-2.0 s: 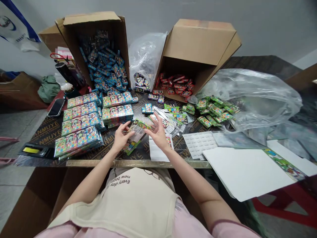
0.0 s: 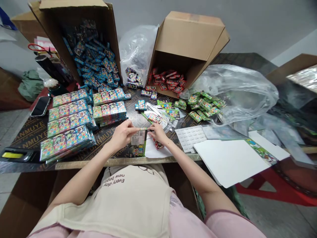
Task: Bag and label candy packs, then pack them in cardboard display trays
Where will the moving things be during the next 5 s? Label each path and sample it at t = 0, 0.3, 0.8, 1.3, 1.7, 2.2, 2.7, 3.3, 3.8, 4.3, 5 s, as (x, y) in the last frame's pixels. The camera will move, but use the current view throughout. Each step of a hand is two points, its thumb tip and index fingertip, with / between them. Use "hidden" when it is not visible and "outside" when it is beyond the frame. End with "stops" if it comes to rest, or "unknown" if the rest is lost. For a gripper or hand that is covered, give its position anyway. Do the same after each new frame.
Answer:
filled printed candy bag: (138, 141) (138, 141) (138, 141) (137, 142) (130, 139) (115, 142) (123, 138) (127, 139) stops
white label backing sheet: (157, 149) (157, 149) (157, 149) (157, 149) (157, 149) (157, 149) (157, 149) (152, 144) (152, 145) (147, 148) (147, 148)
left hand: (136, 131)/(141, 131) (135, 130)/(141, 130) (136, 131)/(136, 133) (138, 132)/(135, 134) (127, 130)/(128, 127) (123, 153)/(133, 140) (123, 126)/(124, 120) (123, 127)/(123, 125) (124, 128)/(124, 127) (128, 132)/(128, 131) (130, 132)/(126, 129)
right hand: (148, 132)/(147, 130) (148, 134)/(148, 138) (149, 120)/(151, 123) (134, 127)/(139, 128) (150, 120)/(148, 120) (158, 131)/(157, 130) (159, 131)/(158, 130) (159, 132)/(157, 133) (161, 133)/(159, 135) (131, 124)/(136, 126) (125, 126)/(132, 122)

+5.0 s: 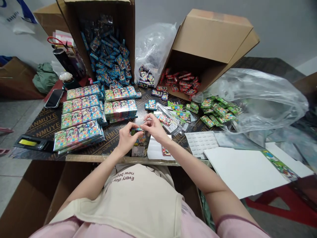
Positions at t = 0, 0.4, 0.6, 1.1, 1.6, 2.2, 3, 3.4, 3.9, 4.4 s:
filled printed candy bag: (139, 141) (141, 139) (144, 134) (122, 106) stops
white label backing sheet: (158, 149) (158, 149) (158, 149) (161, 147) (160, 147) (171, 140) (200, 136) (283, 232) hidden hidden
red candy pack: (166, 151) (166, 151) (166, 151) (166, 151) (170, 142) (176, 143) (182, 144) stops
left hand: (142, 131)/(138, 128) (141, 143)/(139, 140) (138, 138)/(143, 133) (129, 115)/(125, 104) (153, 139)/(153, 134) (155, 145)/(158, 138) (169, 155)/(164, 135) (157, 148)/(155, 142) (157, 148)/(155, 143) (157, 147)/(157, 144)
right hand: (138, 125)/(145, 121) (145, 135)/(146, 126) (149, 135)/(147, 130) (161, 141)/(161, 134) (164, 143)/(168, 134) (175, 138)/(174, 128) (220, 147)/(223, 139) outside (303, 204)/outside (193, 146)/(195, 144)

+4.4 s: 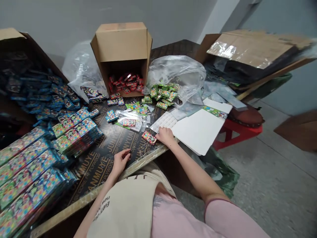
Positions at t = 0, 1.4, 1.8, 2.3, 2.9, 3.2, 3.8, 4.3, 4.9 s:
white sheet of printed labels: (164, 123) (112, 140) (110, 141) (109, 157) (107, 166) (100, 170) (100, 170) (94, 171) (86, 175)
left hand: (130, 154)/(130, 150) (109, 152)/(100, 144) (110, 153)/(108, 153) (104, 155)/(103, 157) (108, 153)/(105, 154) (104, 152)/(103, 154) (106, 151)/(104, 153) (105, 151)/(105, 154) (106, 152)/(106, 156)
right hand: (158, 134)/(160, 131) (128, 147)/(130, 132) (125, 148)/(125, 143) (123, 144)/(126, 148) (119, 147)/(122, 146) (118, 142)/(119, 145) (119, 144)/(119, 144) (118, 145)/(119, 143) (117, 146)/(117, 147)

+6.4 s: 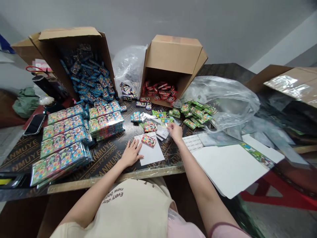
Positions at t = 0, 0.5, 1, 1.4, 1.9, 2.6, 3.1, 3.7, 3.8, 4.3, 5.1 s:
clear bag with green printed card: (163, 127) (148, 126) (123, 159) (125, 164) (122, 169) (132, 157) (132, 145) (129, 155) (128, 156) (126, 158) (122, 157)
left hand: (143, 156)/(142, 143) (132, 139)/(133, 133) (129, 153)/(137, 152) (133, 167)/(141, 158) (135, 170)/(140, 152) (127, 151)/(119, 160) (130, 156)/(131, 151) (124, 141)/(126, 138) (126, 143)/(126, 139) (128, 144)/(127, 144) (119, 145)/(120, 144)
right hand: (167, 128)/(168, 129) (163, 133)/(164, 136) (137, 147)/(141, 136) (139, 152)/(144, 143) (134, 166)/(135, 157) (132, 146)/(131, 144) (136, 146)/(135, 138) (136, 137)/(134, 138) (136, 138)/(136, 137) (134, 142)/(134, 143) (131, 145)/(128, 140)

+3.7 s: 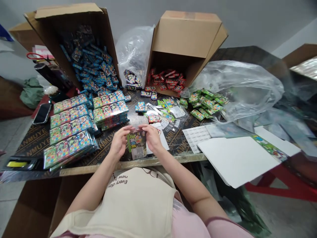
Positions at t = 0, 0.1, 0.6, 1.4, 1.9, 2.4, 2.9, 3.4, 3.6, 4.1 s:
clear bag with green printed card: (137, 142) (136, 143) (134, 145) (130, 143) (124, 140) (120, 145) (120, 145) (120, 145) (120, 145) (123, 145)
blue candy pack: (141, 106) (141, 106) (141, 106) (141, 106) (141, 106) (135, 127) (138, 141) (138, 144) (141, 140) (145, 135)
left hand: (130, 130)/(132, 127) (131, 132)/(132, 128) (134, 133)/(132, 133) (125, 134)/(125, 133) (109, 139)/(105, 136) (134, 130)/(129, 126) (135, 137)/(130, 125) (139, 138)/(135, 128) (141, 140)/(137, 132) (140, 146)/(141, 135)
right hand: (142, 127)/(140, 128) (142, 128)/(141, 126) (140, 131)/(140, 132) (137, 134)/(133, 129) (142, 114)/(141, 100) (134, 138)/(135, 119) (143, 152)/(137, 137) (140, 152)/(137, 132) (142, 149)/(137, 130) (145, 144)/(148, 124)

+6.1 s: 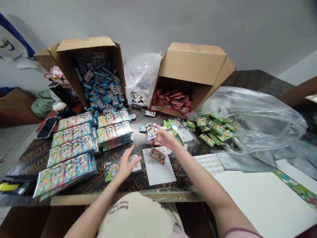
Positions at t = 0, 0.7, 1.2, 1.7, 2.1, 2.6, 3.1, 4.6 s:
red candy pack: (158, 155) (158, 155) (158, 155) (156, 155) (147, 170) (153, 161) (147, 168) hidden
clear bag with green printed card: (123, 168) (123, 166) (125, 168) (124, 169) (121, 173) (123, 172) (129, 171) (125, 175)
purple candy pack: (152, 132) (152, 166) (146, 171) hidden hidden hidden hidden hidden
left hand: (141, 159)/(137, 148) (138, 172)/(136, 155) (131, 178)/(132, 153) (132, 177)/(132, 153) (147, 171)/(144, 171) (138, 178)/(136, 156) (134, 180)/(134, 154) (146, 166)/(145, 169)
right hand: (153, 133)/(151, 127) (149, 173)/(149, 154) (144, 180)/(142, 158) (156, 160)/(159, 147) (154, 172)/(147, 160) (153, 172)/(154, 154) (147, 182)/(147, 156) (149, 188)/(150, 158)

